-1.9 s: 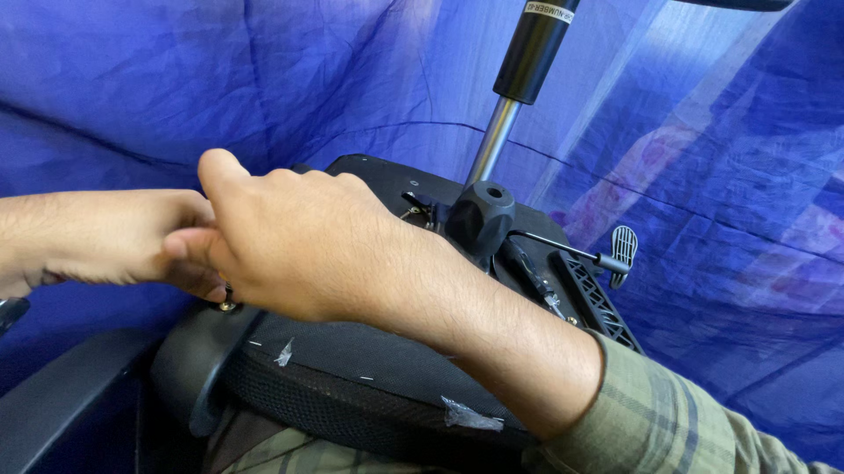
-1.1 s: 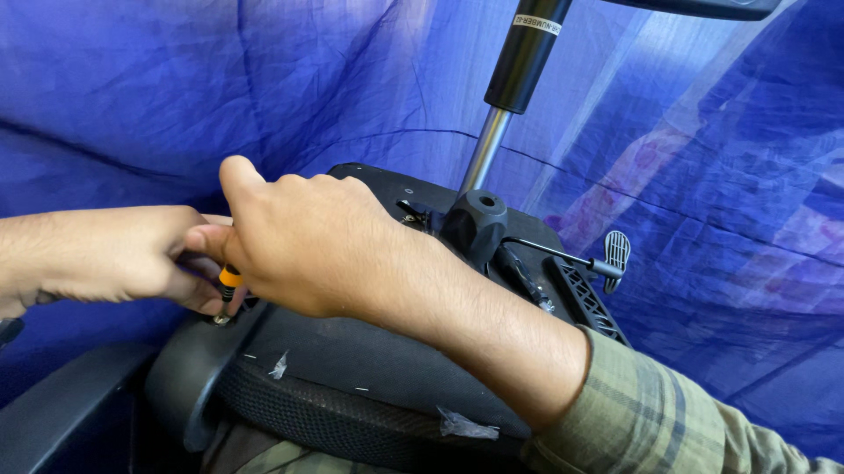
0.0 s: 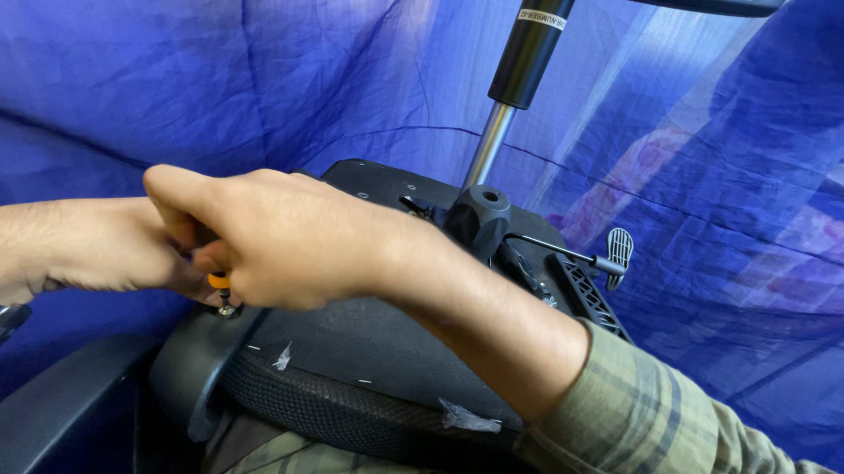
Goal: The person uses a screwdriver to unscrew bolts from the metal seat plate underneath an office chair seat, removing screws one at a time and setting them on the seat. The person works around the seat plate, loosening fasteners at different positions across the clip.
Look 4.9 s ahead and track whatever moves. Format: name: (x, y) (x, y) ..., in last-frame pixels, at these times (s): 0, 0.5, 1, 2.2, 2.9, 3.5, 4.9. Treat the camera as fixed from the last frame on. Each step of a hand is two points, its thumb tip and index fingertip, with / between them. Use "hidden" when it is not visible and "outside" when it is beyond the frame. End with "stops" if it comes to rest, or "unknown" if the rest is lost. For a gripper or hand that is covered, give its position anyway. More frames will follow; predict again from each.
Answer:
orange and black screwdriver: (218, 274) (220, 272) (221, 272) (227, 259) (223, 244) (209, 237) (219, 233)
left hand: (220, 298)/(225, 284) (218, 301)/(228, 280) (227, 300)/(232, 289) (219, 312)/(237, 292) (223, 269)/(220, 255) (272, 255)/(271, 247) (205, 323)/(241, 301)
right hand: (210, 280)/(194, 230) (187, 258)/(221, 212) (196, 252)/(231, 210) (213, 229)/(246, 201) (178, 230)/(191, 223) (146, 236)/(189, 222) (215, 243)/(168, 206)

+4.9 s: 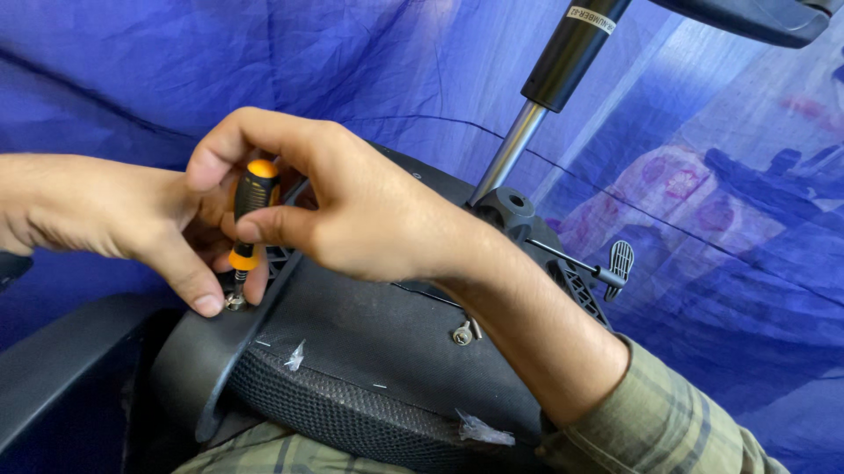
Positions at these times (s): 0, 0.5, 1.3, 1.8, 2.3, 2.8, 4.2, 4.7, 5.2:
right hand: (245, 228)/(198, 183) (199, 239)/(221, 218) (222, 252)/(209, 193) (259, 248)/(223, 212) (221, 244)/(211, 198) (257, 241)/(202, 184) (225, 250)/(207, 202) (172, 236)/(198, 190) (222, 240)/(205, 191)

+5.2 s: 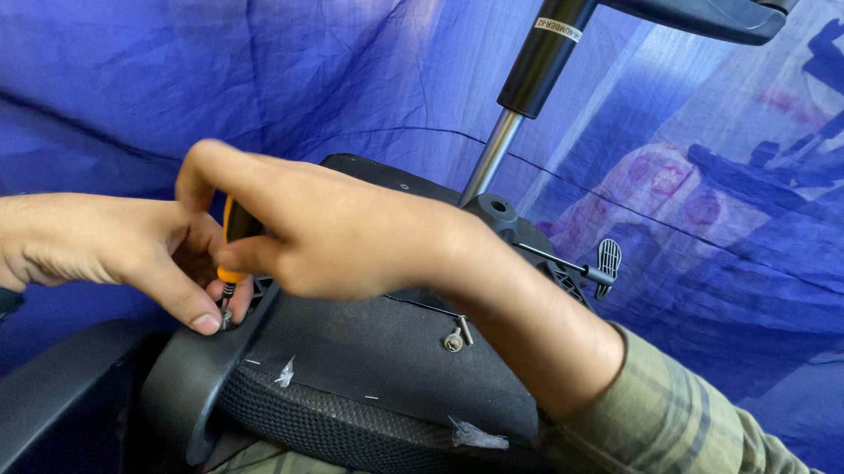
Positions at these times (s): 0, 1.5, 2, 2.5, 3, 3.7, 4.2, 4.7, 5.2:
orange and black screwdriver: (236, 237) (217, 256) (215, 246) (214, 267) (215, 267) (208, 244) (197, 239) (209, 247) (209, 265)
left hand: (209, 335)/(230, 310) (204, 340)/(226, 308) (205, 340)/(227, 308) (205, 342)/(228, 306) (204, 336)/(229, 302) (206, 335)/(223, 305) (206, 338)/(234, 302) (197, 353)/(234, 315) (194, 357)/(232, 319)
right hand: (205, 259)/(185, 213) (222, 271)/(207, 258) (199, 269)/(180, 239) (195, 264)/(198, 225) (193, 256)/(216, 227) (193, 265)/(195, 219) (165, 267)/(194, 214) (206, 284)/(163, 225) (210, 283)/(180, 242)

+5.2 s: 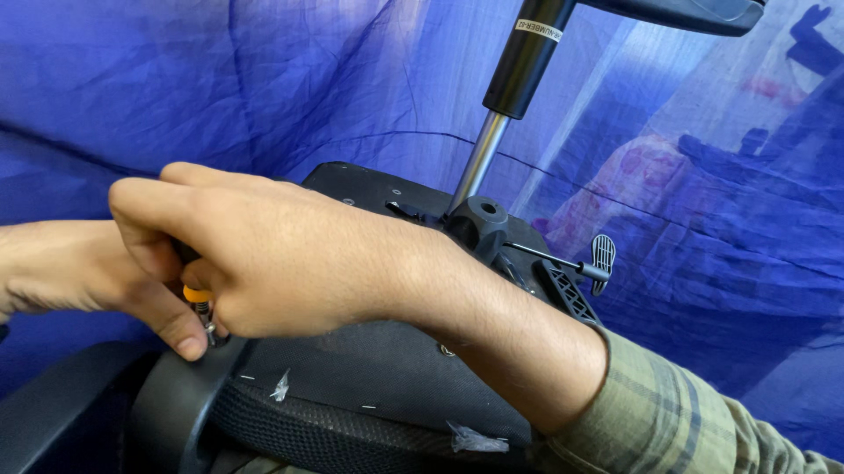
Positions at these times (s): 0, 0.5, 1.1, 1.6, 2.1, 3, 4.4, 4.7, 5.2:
orange and black screwdriver: (194, 283) (196, 290) (193, 282) (202, 284) (206, 280) (188, 265) (214, 252) (212, 249) (196, 258)
left hand: (187, 374)/(225, 333) (189, 365)/(226, 328) (188, 363)/(223, 326) (187, 353)/(225, 319) (189, 352)/(213, 319) (187, 362)/(218, 325) (205, 351)/(214, 314) (213, 353)/(219, 311) (192, 351)/(227, 317)
right hand: (196, 300)/(163, 261) (191, 310)/(154, 265) (204, 299)/(152, 262) (184, 289)/(178, 225) (166, 263)/(210, 223) (169, 286)/(153, 233) (185, 268)/(191, 220) (172, 280)/(196, 219) (201, 282)/(176, 246)

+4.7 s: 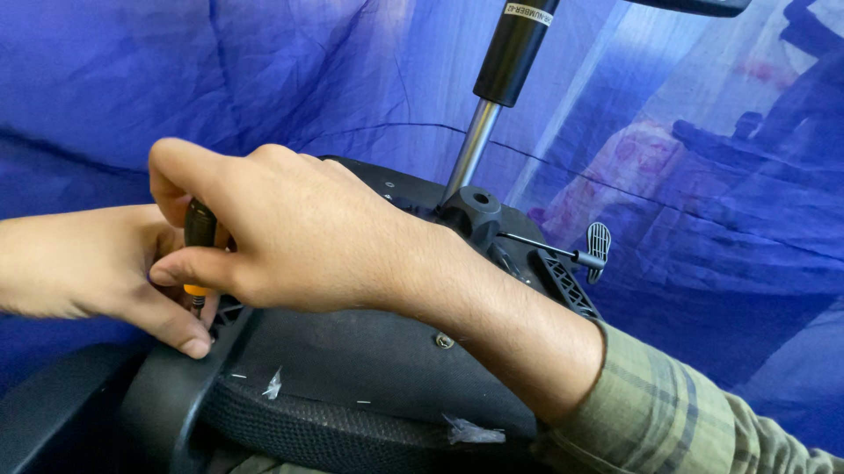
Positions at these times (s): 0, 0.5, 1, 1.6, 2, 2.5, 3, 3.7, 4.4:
orange and black screwdriver: (199, 245) (182, 255) (183, 276) (189, 271) (201, 250) (302, 202) (353, 171) (398, 167) (439, 182)
black plastic armrest with lattice bracket: (179, 371) (179, 371) (179, 371) (179, 371) (179, 371) (179, 371) (179, 371) (189, 336) (180, 329)
silver bolt: (201, 327) (198, 329) (201, 325) (205, 321) (237, 300) (275, 276) (311, 253) (329, 279) (329, 279)
left hand: (207, 352)/(212, 309) (185, 350)/(221, 315) (202, 341)/(222, 307) (198, 341)/(213, 309) (205, 339)/(211, 305) (222, 318)/(152, 335) (301, 259)/(293, 249) (295, 245)/(286, 195) (253, 301)/(223, 283)
right hand: (158, 277)/(182, 215) (188, 279)/(161, 243) (175, 282)/(133, 241) (193, 300)/(157, 246) (170, 258)/(196, 220) (265, 200)/(301, 190) (325, 158)/(359, 150) (378, 157)/(404, 151) (426, 173)/(446, 175)

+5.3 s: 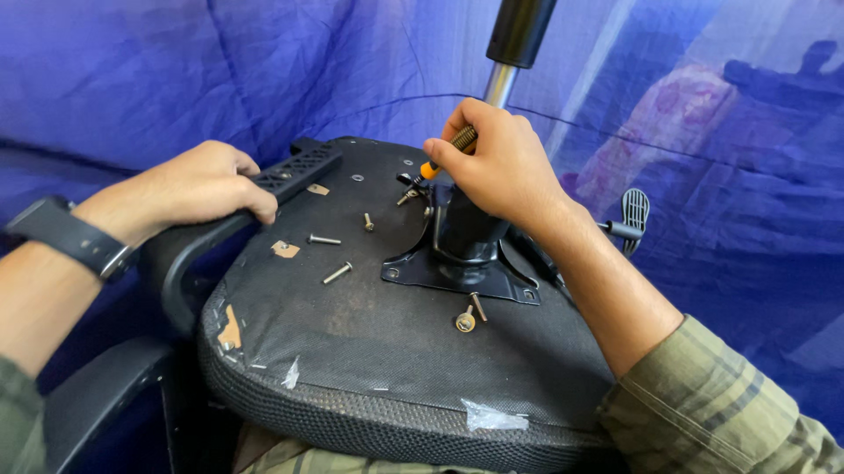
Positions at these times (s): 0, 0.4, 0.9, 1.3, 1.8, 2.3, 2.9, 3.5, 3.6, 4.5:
orange and black screwdriver: (444, 155) (445, 153) (441, 151) (445, 149) (470, 134) (585, 130) (597, 157) (537, 145) (536, 145) (525, 169)
black plastic armrest with lattice bracket: (218, 224) (280, 190) (307, 157) (317, 159) (329, 161) stops
left hand: (266, 213)/(260, 203) (307, 187)/(295, 167) (329, 169)/(325, 136) (341, 170)/(329, 144) (341, 190)/(330, 169) (423, 252)/(425, 240) (410, 251)/(401, 249) (407, 228)/(406, 236) (404, 197)/(412, 212) (480, 196)/(482, 190)
right hand: (429, 145)/(451, 148) (429, 145)/(452, 148) (425, 140)/(447, 137) (429, 137)/(450, 137) (455, 124)/(470, 116) (584, 127)/(579, 100) (588, 142)/(611, 131) (533, 143)/(547, 126) (531, 142)/(545, 126) (521, 165)/(532, 156)

